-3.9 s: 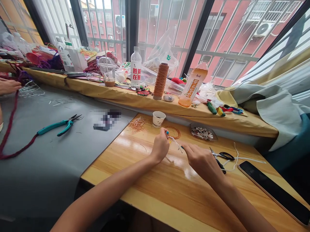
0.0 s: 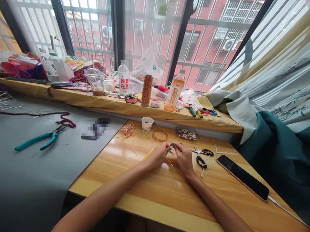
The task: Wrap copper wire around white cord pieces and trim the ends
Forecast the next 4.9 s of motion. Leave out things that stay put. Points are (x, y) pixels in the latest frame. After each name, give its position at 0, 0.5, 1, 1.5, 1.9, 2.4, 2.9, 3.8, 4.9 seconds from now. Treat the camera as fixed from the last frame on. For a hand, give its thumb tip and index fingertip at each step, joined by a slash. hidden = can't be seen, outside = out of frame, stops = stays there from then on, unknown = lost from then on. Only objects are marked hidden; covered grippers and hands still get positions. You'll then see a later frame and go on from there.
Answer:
left hand: (169, 148)/(171, 149) (170, 148)/(172, 150) (170, 149)/(173, 151) (168, 145)/(168, 148) (166, 144)/(166, 147) (164, 141)/(165, 143) (169, 148)/(171, 149) (173, 143)/(171, 147) (170, 138)/(170, 142)

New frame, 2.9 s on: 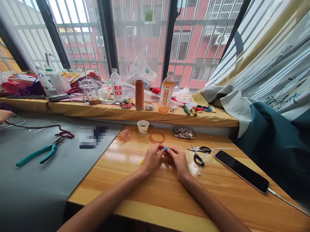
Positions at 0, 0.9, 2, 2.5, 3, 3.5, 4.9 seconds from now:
left hand: (164, 149)/(166, 150) (166, 144)/(166, 147) (165, 139)/(165, 143) (169, 144)/(169, 144) (169, 143)/(169, 142) (169, 146)/(172, 143) (169, 143)/(167, 141)
right hand: (166, 148)/(165, 149) (170, 146)/(168, 145) (171, 145)/(170, 146) (170, 146)/(168, 146) (170, 146)/(168, 147) (171, 148)/(166, 147) (171, 144)/(170, 147)

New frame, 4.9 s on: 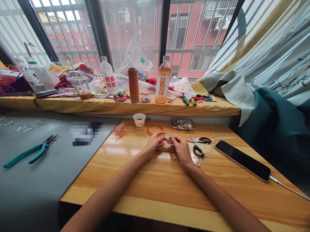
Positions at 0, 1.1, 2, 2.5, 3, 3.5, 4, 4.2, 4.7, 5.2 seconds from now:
white cord piece with copper wire: (168, 140) (168, 143) (170, 142) (169, 140) (171, 141) (174, 143) (173, 145) (171, 140) (172, 133) (170, 138)
left hand: (167, 136)/(165, 134) (166, 141)/(170, 144) (169, 139)/(166, 141) (164, 137)/(163, 139) (163, 138)/(164, 140) (164, 143)/(166, 143) (164, 143)/(166, 143) (163, 140)/(165, 141) (168, 141)/(168, 145) (167, 137)/(166, 140)
right hand: (170, 137)/(168, 140) (169, 142)/(169, 144) (171, 137)/(170, 140) (173, 136)/(172, 139) (175, 138)/(174, 140) (174, 137)/(172, 138) (174, 141)/(176, 145) (176, 137)/(177, 140) (181, 134)/(181, 133) (178, 134)/(178, 135)

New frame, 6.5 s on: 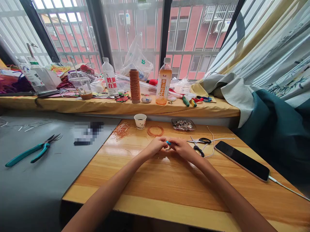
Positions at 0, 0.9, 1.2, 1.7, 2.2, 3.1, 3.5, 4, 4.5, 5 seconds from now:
white cord piece with copper wire: (168, 146) (170, 132) (164, 130) (164, 130) (161, 127) (162, 131) (163, 131) (163, 132) stops
black-handled scissors: (199, 145) (199, 145) (199, 146) (199, 145) (193, 130) (172, 148) stops
loose white cords: (213, 140) (213, 140) (213, 140) (206, 157) (216, 151) stops
left hand: (167, 145)/(166, 146) (166, 137)/(168, 138) (161, 134)/(165, 133) (162, 134)/(165, 134) (161, 132)/(163, 131) (163, 137)/(166, 137) (164, 137)/(166, 134) (164, 137)/(167, 137) (163, 137)/(167, 138) (164, 138)/(167, 140)
right hand: (170, 145)/(166, 148) (184, 130)/(181, 131) (198, 146)/(197, 144) (201, 148)/(196, 144) (191, 127)/(186, 125) (165, 144)/(164, 154) (164, 144)/(164, 156) (165, 144)/(165, 156) (165, 144)/(168, 155) (166, 144)/(167, 153)

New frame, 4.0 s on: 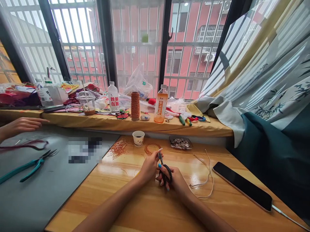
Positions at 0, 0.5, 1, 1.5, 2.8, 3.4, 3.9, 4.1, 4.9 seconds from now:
white cord piece with copper wire: (159, 150) (160, 153) (161, 152) (160, 151) (157, 140) (160, 143) (163, 142) (161, 141) (158, 148)
yellow crochet hook: hidden hidden hidden hidden (149, 161) (149, 161) (159, 181) (161, 182) (191, 161)
black-handled scissors: (164, 168) (166, 169) (167, 169) (167, 169) (180, 161) (184, 162) stops
left hand: (159, 156)/(163, 156) (159, 155)/(163, 157) (160, 157)/(163, 159) (158, 155)/(162, 157) (154, 145)/(156, 146) (156, 145)/(157, 146) (157, 146)/(156, 147) (157, 147)/(155, 149) (161, 148)/(160, 150)
right hand: (160, 164)/(160, 177) (160, 164)/(163, 176) (161, 163)/(162, 173) (163, 163)/(162, 172) (182, 154)/(180, 150) (149, 178)/(146, 165) (165, 177)/(163, 178) (170, 177)/(165, 178) (182, 152)/(181, 156)

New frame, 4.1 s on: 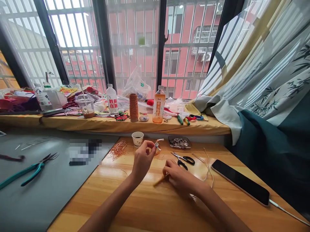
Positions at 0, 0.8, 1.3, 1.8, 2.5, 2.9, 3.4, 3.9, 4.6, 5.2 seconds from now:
white cord piece with copper wire: (159, 140) (156, 147) (155, 147) (158, 149) (163, 149) (161, 148) (164, 148) (157, 146) (160, 159) (158, 162)
yellow crochet hook: (160, 180) (189, 159) (185, 165) (182, 161) (181, 164) (180, 166) (182, 159) (174, 155) (166, 160) (162, 166)
left hand: (156, 146)/(154, 148) (159, 148)/(158, 150) (158, 146)/(157, 149) (159, 147)/(157, 151) (156, 147)/(154, 155) (160, 155)/(162, 156) (166, 160)/(166, 156) (161, 153)/(160, 153) (161, 155)/(159, 160) (156, 150)/(157, 154)
right hand: (169, 175)/(165, 177) (179, 151)/(178, 154) (171, 163)/(168, 159) (170, 160)/(166, 160) (169, 160)/(167, 160) (168, 163)/(165, 164) (174, 156)/(172, 150) (166, 157)/(164, 162) (173, 160)/(167, 162) (168, 165)/(164, 167)

